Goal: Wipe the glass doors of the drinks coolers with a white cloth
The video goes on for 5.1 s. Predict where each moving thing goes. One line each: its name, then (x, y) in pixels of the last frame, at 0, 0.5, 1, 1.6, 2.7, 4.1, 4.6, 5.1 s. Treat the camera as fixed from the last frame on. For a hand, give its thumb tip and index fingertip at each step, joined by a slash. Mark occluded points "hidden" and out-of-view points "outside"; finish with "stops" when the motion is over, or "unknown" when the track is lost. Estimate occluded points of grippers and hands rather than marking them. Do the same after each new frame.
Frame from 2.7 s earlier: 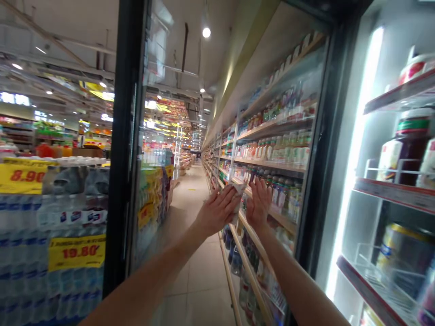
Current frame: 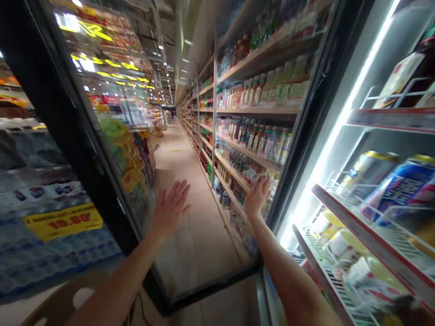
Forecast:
white cloth: (260, 184) (250, 186) (234, 189) (243, 186) (251, 179) (226, 166) (226, 165) (211, 170)
left hand: (190, 203)/(189, 186) (188, 212)/(183, 194) (191, 211)/(182, 193) (203, 205)/(198, 186) (193, 206)/(183, 187) (196, 185)/(183, 163) (194, 183)/(183, 161) (193, 184)/(183, 161)
right hand: (245, 191)/(250, 178) (237, 196)/(240, 181) (231, 197)/(229, 184) (242, 191)/(240, 178) (242, 189)/(243, 174) (233, 178)/(227, 164) (237, 176)/(230, 164) (228, 177)/(217, 166)

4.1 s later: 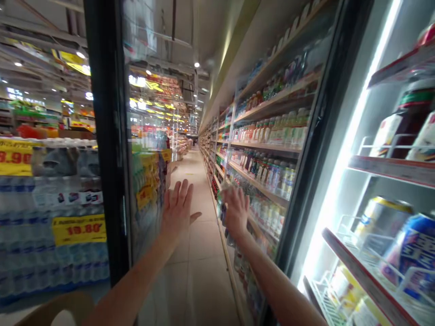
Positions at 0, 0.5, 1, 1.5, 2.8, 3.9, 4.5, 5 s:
white cloth: (230, 195) (230, 194) (215, 197) (223, 191) (222, 185) (184, 144) (164, 158) (259, 124)
left hand: (199, 209)/(192, 186) (197, 207)/(192, 185) (197, 207)/(192, 185) (205, 196)/(199, 168) (204, 194)/(198, 167) (155, 183)/(138, 147) (164, 169)/(149, 130) (200, 156)/(191, 121)
right hand: (235, 207)/(231, 193) (239, 206)/(233, 192) (230, 206)/(221, 193) (237, 200)/(229, 187) (233, 195)/(225, 182) (190, 167)/(178, 152) (180, 158)/(165, 147) (246, 142)/(249, 125)

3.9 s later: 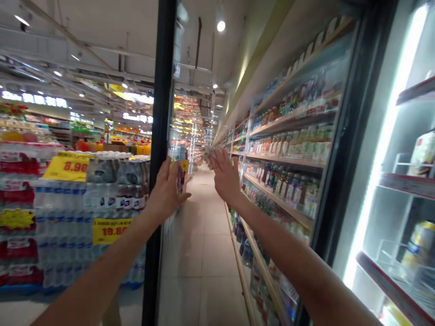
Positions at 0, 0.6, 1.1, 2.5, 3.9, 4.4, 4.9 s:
white cloth: (213, 158) (197, 170) (283, 141) (264, 155) (306, 174) (292, 171) (276, 193)
left hand: (189, 192)/(179, 161) (197, 180)/(190, 148) (228, 169)/(222, 140) (240, 169)/(239, 140) (241, 184)/(244, 157) (242, 185)/(243, 159) (237, 211)/(239, 183)
right hand: (218, 179)/(208, 165) (210, 170)/(198, 161) (270, 157)/(272, 142) (276, 165)/(272, 151) (293, 184)/(295, 171) (280, 186)/(284, 170) (278, 205)/(279, 190)

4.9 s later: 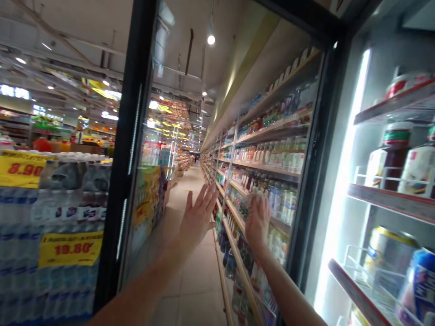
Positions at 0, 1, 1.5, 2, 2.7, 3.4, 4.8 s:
white cloth: (256, 202) (259, 209) (278, 217) (263, 225) (256, 233) (233, 237) (286, 198)
left hand: (215, 222)/(218, 191) (214, 221)/(217, 195) (212, 237)/(214, 205) (212, 235)/(214, 204) (206, 246)/(210, 216) (206, 246)/(209, 215) (205, 240)/(209, 214)
right hand: (257, 214)/(258, 198) (253, 222)/(253, 205) (264, 227)/(269, 211) (253, 233)/(257, 217) (254, 238)/(251, 222) (243, 239)/(234, 226) (273, 211)/(275, 196)

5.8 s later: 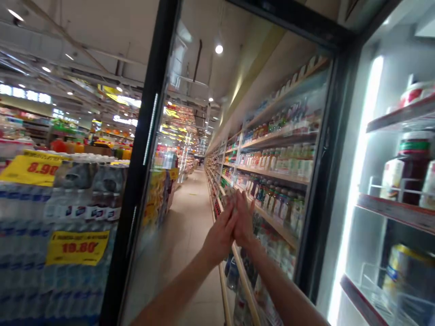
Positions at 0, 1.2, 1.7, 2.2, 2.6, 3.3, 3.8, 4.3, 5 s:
white cloth: (232, 198) (233, 243) (235, 207) (228, 162) (189, 147) (160, 172) (209, 166) (238, 169) (195, 125)
left hand: (232, 228)/(237, 210) (226, 246)/(236, 242) (226, 216)/(236, 215) (225, 179)/(234, 171) (201, 165)/(206, 153) (177, 199)/(184, 185) (206, 183)/(217, 173) (227, 174)/(237, 168) (211, 145)/(216, 135)
right hand: (236, 214)/(237, 195) (252, 204)/(256, 187) (250, 202)/(254, 187) (246, 186)/(251, 169) (243, 178)/(248, 160) (243, 177)/(246, 162) (245, 178)/(250, 162) (248, 178)/(254, 162) (248, 178)/(256, 162)

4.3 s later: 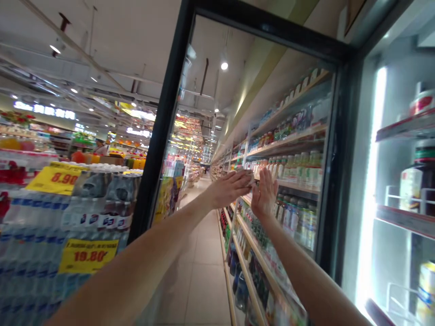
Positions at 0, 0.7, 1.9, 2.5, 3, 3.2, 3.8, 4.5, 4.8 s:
white cloth: (245, 178) (204, 137) (194, 149) (228, 198) (190, 178) (212, 233) (205, 166) (241, 165) (255, 176)
left hand: (235, 184)/(245, 178) (219, 155)/(223, 146) (208, 172)/(212, 160) (217, 202)/(230, 196) (195, 209)/(206, 198) (200, 235)/(213, 232) (209, 194)/(219, 186) (236, 181)/(246, 176) (247, 184)/(256, 180)

